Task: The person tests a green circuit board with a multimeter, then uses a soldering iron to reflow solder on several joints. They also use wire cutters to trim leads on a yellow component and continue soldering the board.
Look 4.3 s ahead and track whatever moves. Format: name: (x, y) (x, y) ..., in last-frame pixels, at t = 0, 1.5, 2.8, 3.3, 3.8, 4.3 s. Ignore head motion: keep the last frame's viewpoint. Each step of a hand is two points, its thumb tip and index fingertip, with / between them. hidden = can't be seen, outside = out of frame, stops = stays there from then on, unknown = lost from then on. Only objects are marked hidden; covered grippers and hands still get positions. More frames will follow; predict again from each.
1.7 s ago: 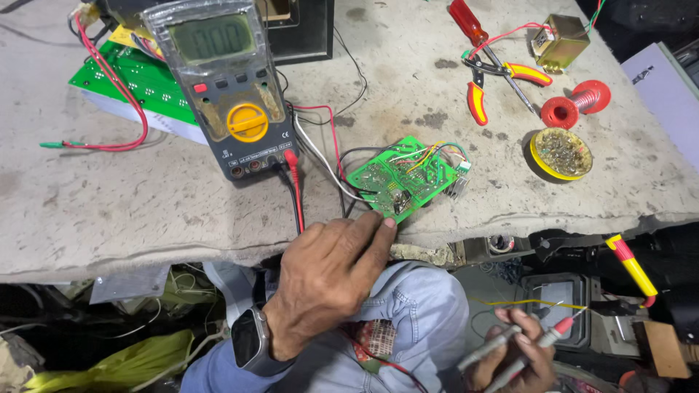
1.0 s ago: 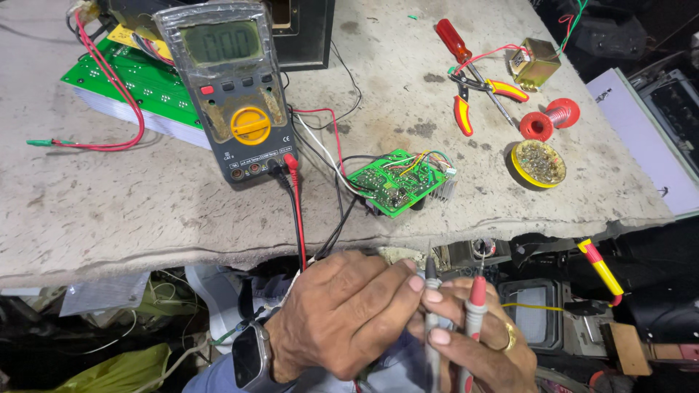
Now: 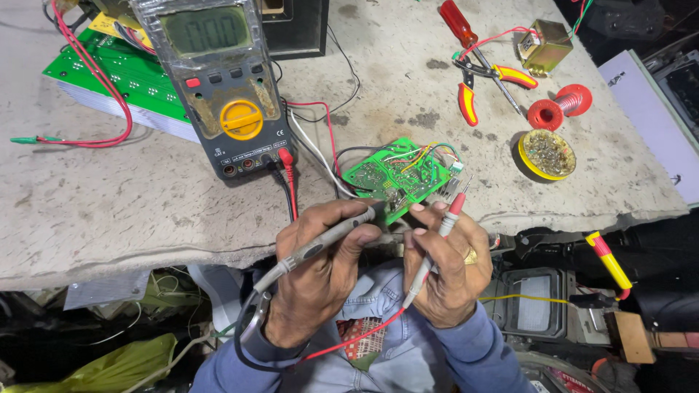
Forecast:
small green circuit board: (396, 179) (405, 178) (405, 186) (409, 187) (405, 187) (414, 194)
red-tipped multimeter probe: (435, 249) (432, 258) (430, 261) (463, 288) (449, 298) (453, 297)
black-tipped multimeter probe: (322, 242) (340, 243) (340, 216) (358, 201) (362, 200) (372, 203)
left hand: (378, 231)/(358, 207) (385, 232)/(373, 215) (378, 217)/(377, 215) (390, 211)/(384, 205) (392, 210)/(381, 203) (396, 217)/(384, 204)
right hand: (409, 230)/(420, 230) (403, 233)/(415, 245) (401, 239)/(412, 250) (459, 292)/(465, 254) (426, 266)/(438, 259) (428, 264)/(434, 258)

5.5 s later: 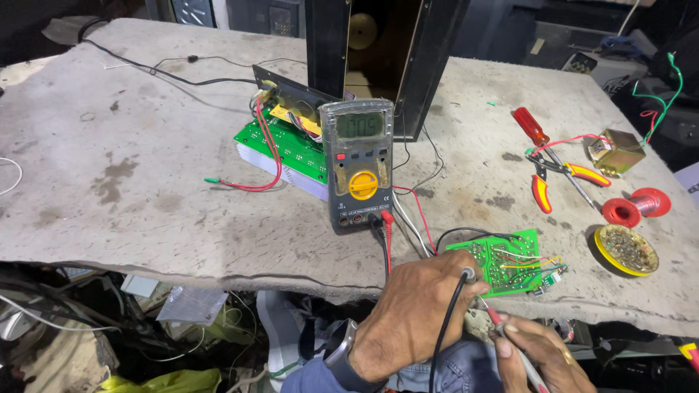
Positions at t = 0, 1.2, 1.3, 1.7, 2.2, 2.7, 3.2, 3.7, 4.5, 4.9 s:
small green circuit board: (497, 264) (481, 266) (484, 272) hidden hidden hidden (492, 256) (510, 259) stops
red-tipped multimeter probe: (522, 358) (393, 226) (391, 223) (379, 228) (386, 215) (388, 229) (609, 260) (521, 367) (531, 370) (530, 371)
black-tipped multimeter probe: (467, 276) (470, 288) (468, 288) (465, 289) (468, 290) (467, 296) (459, 286) (452, 291) stops
left hand: (483, 288)/(474, 282) (467, 295)/(463, 299) (465, 292)/(464, 299) (469, 294)/(462, 289) (465, 295)/(464, 301) (478, 298)/(460, 297) (478, 289)/(468, 279) (486, 293)/(481, 281) stops
right hand: (540, 366)/(541, 346) (368, 189)/(390, 183) (372, 191)/(390, 186) (364, 188)/(382, 183) (364, 184)/(382, 177) (360, 202)/(358, 154) (602, 228)/(598, 197) (497, 343)/(520, 337) (511, 339)/(520, 326) (512, 331)/(518, 323)

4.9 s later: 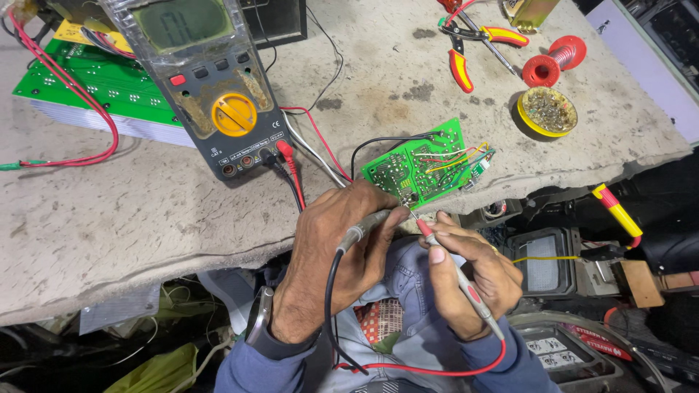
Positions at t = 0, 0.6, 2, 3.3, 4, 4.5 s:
small green circuit board: (418, 167) (427, 170) (423, 173) (423, 162) (405, 157) (398, 155)
red-tipped multimeter probe: (460, 277) (476, 287) (442, 230) (469, 276) (443, 313) (459, 328)
black-tipped multimeter probe: (365, 226) (387, 235) (393, 223) (351, 211) (348, 224) (347, 230)
left hand: (404, 216)/(391, 207) (410, 225)/(399, 215) (404, 233)/(404, 220) (401, 202)/(391, 195) (388, 214)/(378, 198) (388, 215)/(376, 197)
right hand: (437, 241)/(442, 232) (447, 247)/(454, 234) (444, 230)/(453, 220) (432, 244)/(446, 228) (441, 325)/(453, 298) (466, 340)/(470, 309)

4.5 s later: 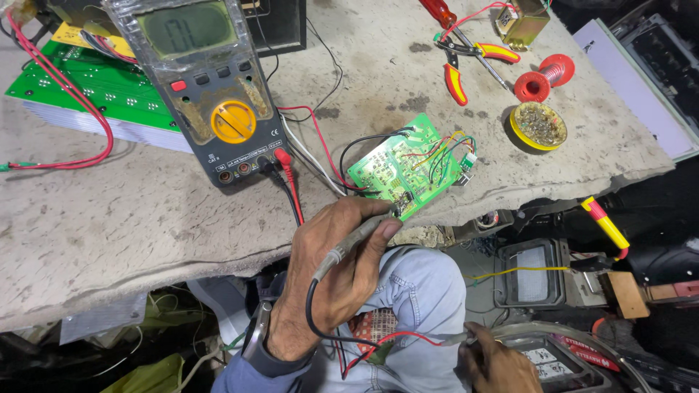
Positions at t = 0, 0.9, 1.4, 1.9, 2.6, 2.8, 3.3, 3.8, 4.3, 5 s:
small green circuit board: (403, 168) (404, 165) (411, 164) (409, 164) (413, 167) (410, 161) (421, 144) (401, 118) (396, 110) (404, 123)
black-tipped multimeter probe: (352, 240) (379, 282) (412, 349) stops
yellow and red soldering iron: (601, 217) (601, 217) (601, 217) (622, 210) outside outside (689, 172) (633, 162) (633, 156) outside
left hand: (393, 226)/(381, 208) (396, 255)/(391, 219) (399, 219)/(391, 195) (407, 231)/(396, 209) (405, 231)/(401, 211) (405, 229)/(398, 207) (388, 189)/(398, 159) (350, 115)/(353, 112) (350, 111)/(345, 115) (355, 128)/(355, 122)
right hand: (466, 353)/(469, 321) (392, 325)/(396, 308) (502, 322)/(496, 293) (641, 215)/(618, 216) outside outside/(694, 155) (680, 217)/(660, 206) (628, 214)/(619, 203) (610, 210)/(609, 198) (584, 158)/(620, 136)

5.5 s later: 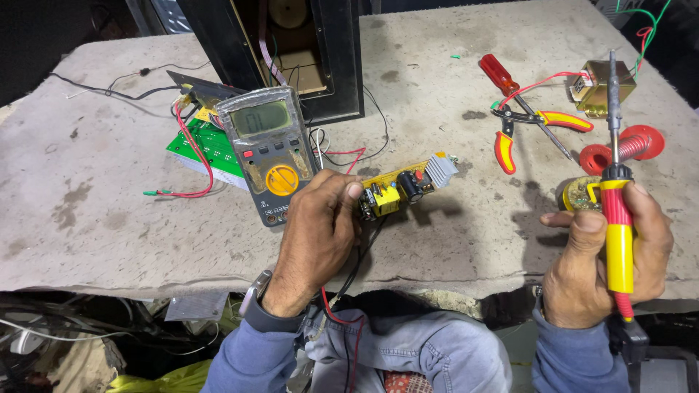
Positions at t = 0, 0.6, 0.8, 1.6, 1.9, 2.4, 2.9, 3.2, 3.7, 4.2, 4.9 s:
small green circuit board: (400, 184) (401, 221) (397, 227) (389, 230) (385, 227) (385, 220) (383, 220) (382, 219) (380, 216) stops
yellow and red soldering iron: (616, 199) (600, 197) (593, 195) (634, 245) (564, 257) (586, 348) (551, 321) (546, 323) (542, 324) (537, 320) (529, 317)
left hand: (357, 185)/(359, 188) (376, 251)/(379, 227) (380, 266)/(379, 237) (367, 283)/(370, 259) (371, 282)/(370, 257) (383, 280)/(378, 252) (383, 278)/(368, 255) (381, 278)/(367, 253) (378, 276)/(370, 252) (379, 277)/(369, 255) (382, 270)/(372, 248)
right hand: (586, 219)/(628, 196) (575, 212)/(613, 186) (567, 209)/(607, 182) (609, 252)/(665, 237) (511, 261)/(581, 249) (602, 372)/(609, 343) (563, 329)/(563, 326) (554, 332)/(562, 320) (537, 329)/(551, 307) (529, 328)/(544, 300) (521, 322)/(532, 297)

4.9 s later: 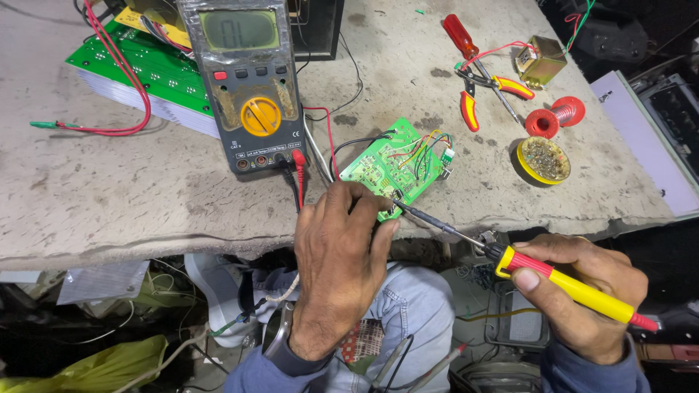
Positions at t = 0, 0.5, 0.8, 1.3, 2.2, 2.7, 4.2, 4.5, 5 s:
yellow and red soldering iron: (528, 265) (526, 283) (538, 286) (537, 281) (535, 290) (557, 309) (522, 290) (522, 290) (528, 291)
left hand: (395, 227)/(388, 204) (401, 235)/(391, 212) (407, 233)/(388, 216) (403, 233)/(394, 213) (406, 237)/(386, 189) (363, 208)/(396, 176) (372, 214)/(397, 171) stops
right hand: (520, 271)/(529, 248) (516, 288)/(531, 263) (533, 290)/(544, 265) (536, 287)/(546, 260) (531, 296)/(545, 269) (557, 311)/(571, 293) (516, 288)/(535, 271) stops

